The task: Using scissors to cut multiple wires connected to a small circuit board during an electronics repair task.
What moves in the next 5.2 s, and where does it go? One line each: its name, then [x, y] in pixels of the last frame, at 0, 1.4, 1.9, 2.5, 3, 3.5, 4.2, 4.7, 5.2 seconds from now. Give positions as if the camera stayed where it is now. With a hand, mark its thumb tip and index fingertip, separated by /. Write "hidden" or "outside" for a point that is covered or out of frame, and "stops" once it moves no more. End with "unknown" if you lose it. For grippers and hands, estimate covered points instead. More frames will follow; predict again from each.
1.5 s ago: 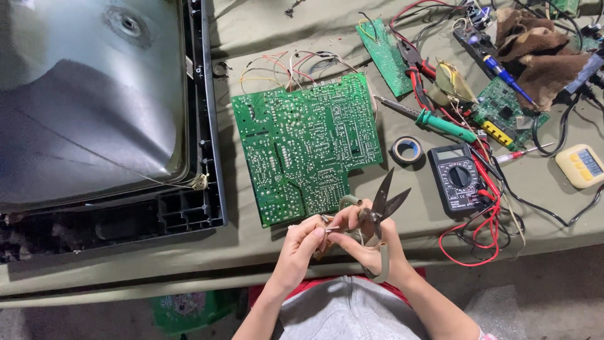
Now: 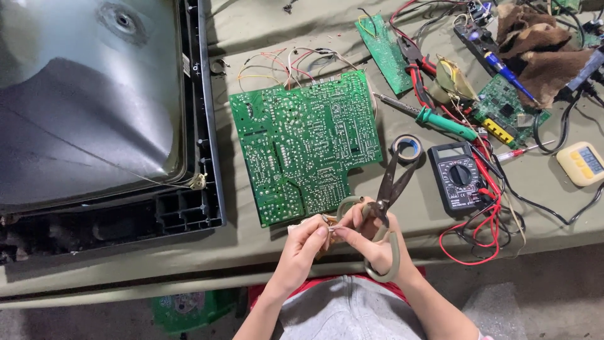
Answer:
large scissors with grey-green handles: [378, 212] [375, 205] [379, 276] [371, 275] [372, 276] [367, 272] [364, 281] [359, 281] [356, 278]
left hand: [325, 227]/[322, 248] [326, 225]/[327, 245] [322, 222]/[332, 242] [325, 222]/[334, 239] [325, 223]/[335, 240] [326, 223]/[332, 241] [344, 238]/[305, 243] [341, 235]/[306, 245] [338, 233]/[306, 246]
right hand: [337, 230]/[358, 229] [340, 223]/[354, 223] [373, 290]/[377, 291] [360, 287]/[383, 291] [357, 288]/[380, 290] [349, 287]/[379, 283] [344, 289]/[366, 293] stops

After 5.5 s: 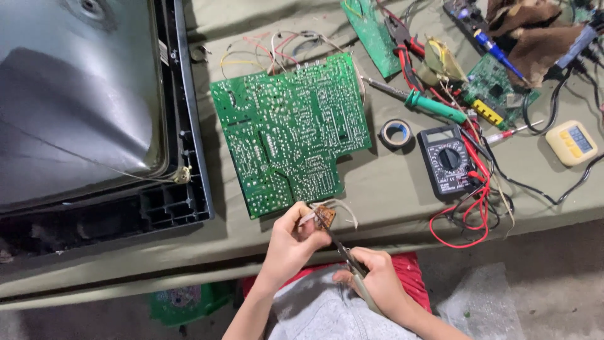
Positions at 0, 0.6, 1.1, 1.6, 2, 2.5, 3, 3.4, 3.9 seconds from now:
small brown circuit board with wires: [323, 219] [311, 237] [309, 236] [312, 235] [315, 233] [312, 234] [313, 229] [313, 231] [320, 223]
left hand: [330, 235]/[306, 234] [307, 221]/[306, 217] [305, 231]/[300, 224] [306, 237]/[299, 234] [309, 225]/[301, 225] [308, 233]/[301, 230] [308, 220]/[298, 225] [300, 217]/[292, 207] [321, 227]/[322, 233]
right hand: [329, 274]/[351, 275] [342, 272]/[373, 265] [346, 279]/[367, 273] [343, 288]/[366, 280] [340, 282]/[368, 276] [345, 285]/[363, 279] [340, 286]/[366, 276] [342, 281]/[354, 277] [340, 272]/[368, 273]

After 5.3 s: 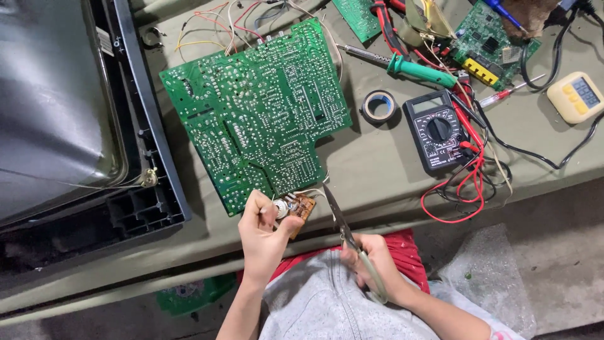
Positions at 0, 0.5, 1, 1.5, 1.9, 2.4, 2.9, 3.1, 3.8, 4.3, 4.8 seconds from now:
large scissors with grey-green handles: [347, 237] [343, 248] [338, 257] [338, 254] [336, 255] [330, 262] [331, 263] [332, 254] [376, 192] [374, 148] [348, 143]
small brown circuit board with wires: [298, 212] [289, 223] [283, 231] [283, 228] [282, 228] [287, 220] [288, 221] [282, 228] [288, 230] [281, 220] [284, 219]
left hand: [301, 211]/[266, 223] [269, 215]/[281, 229] [269, 225]/[272, 243] [270, 224]/[271, 243] [271, 223]/[274, 241] [299, 225]/[267, 242] [298, 227]/[264, 246] [285, 216]/[256, 246] [275, 221]/[295, 215] [296, 227]/[302, 213] [299, 230]/[282, 233]
right hand: [341, 251]/[347, 260] [352, 267]/[350, 262] [320, 274]/[342, 268] [331, 275]/[340, 268] [320, 274]/[334, 273] [322, 282]/[343, 270] [319, 281]/[344, 270] [327, 273]/[343, 270] [374, 212]/[378, 204] [363, 168]/[389, 160] [293, 244]/[284, 229]

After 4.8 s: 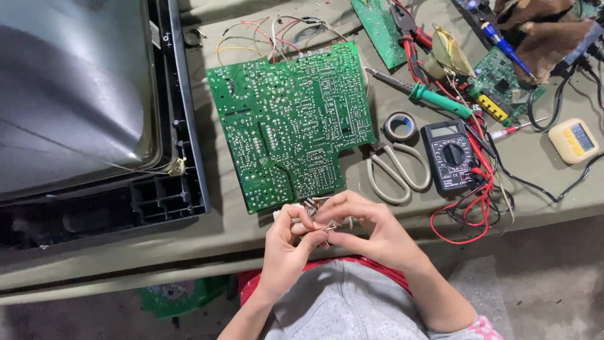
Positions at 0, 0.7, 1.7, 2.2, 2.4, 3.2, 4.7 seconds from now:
large scissors with grey-green handles: [382, 153] [382, 153] [382, 153] [382, 153] [382, 153] [388, 174] [353, 268]
small brown circuit board with wires: [313, 216] [313, 212] [313, 214] [314, 217] [316, 215] [307, 225] [295, 265]
left hand: [324, 230]/[307, 231] [318, 225]/[309, 218] [314, 224]/[316, 228] [325, 223]/[324, 227] [319, 223]/[320, 227] [302, 214]/[306, 218] [288, 232]/[303, 241]
right hand: [325, 239]/[316, 224] [378, 193]/[363, 191] [342, 216]/[336, 199] [337, 214]/[339, 216] [351, 206]/[352, 204] [393, 198]/[399, 180] [347, 293]/[362, 269]

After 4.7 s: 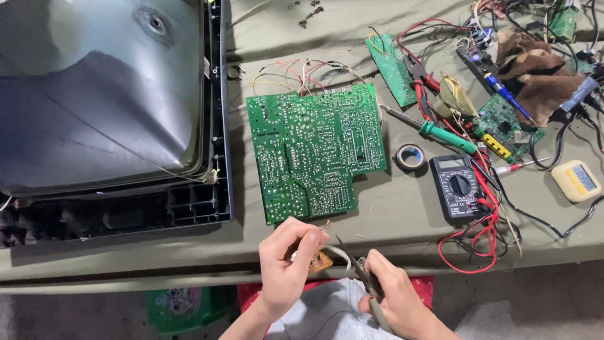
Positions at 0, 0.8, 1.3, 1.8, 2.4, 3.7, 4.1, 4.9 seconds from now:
large scissors with grey-green handles: [366, 279] [365, 277] [364, 277] [365, 278] [362, 284] [355, 285] [361, 282] [357, 251]
small brown circuit board with wires: [317, 262] [310, 269] [311, 269] [312, 267] [331, 261] [341, 267] [340, 266] [326, 229]
left hand: [313, 231]/[325, 242] [313, 236]/[324, 245] [315, 238]/[327, 247] [319, 232]/[330, 242] [342, 231]/[306, 242] [333, 233]/[307, 254] [341, 234]/[309, 247] [316, 191]/[290, 215]
right hand: [360, 302]/[374, 284] [349, 297]/[370, 275] [347, 303]/[369, 277] [348, 302]/[374, 289] [359, 299]/[359, 298] [345, 301]/[361, 301] [351, 297]/[354, 293] [361, 272]/[356, 282]

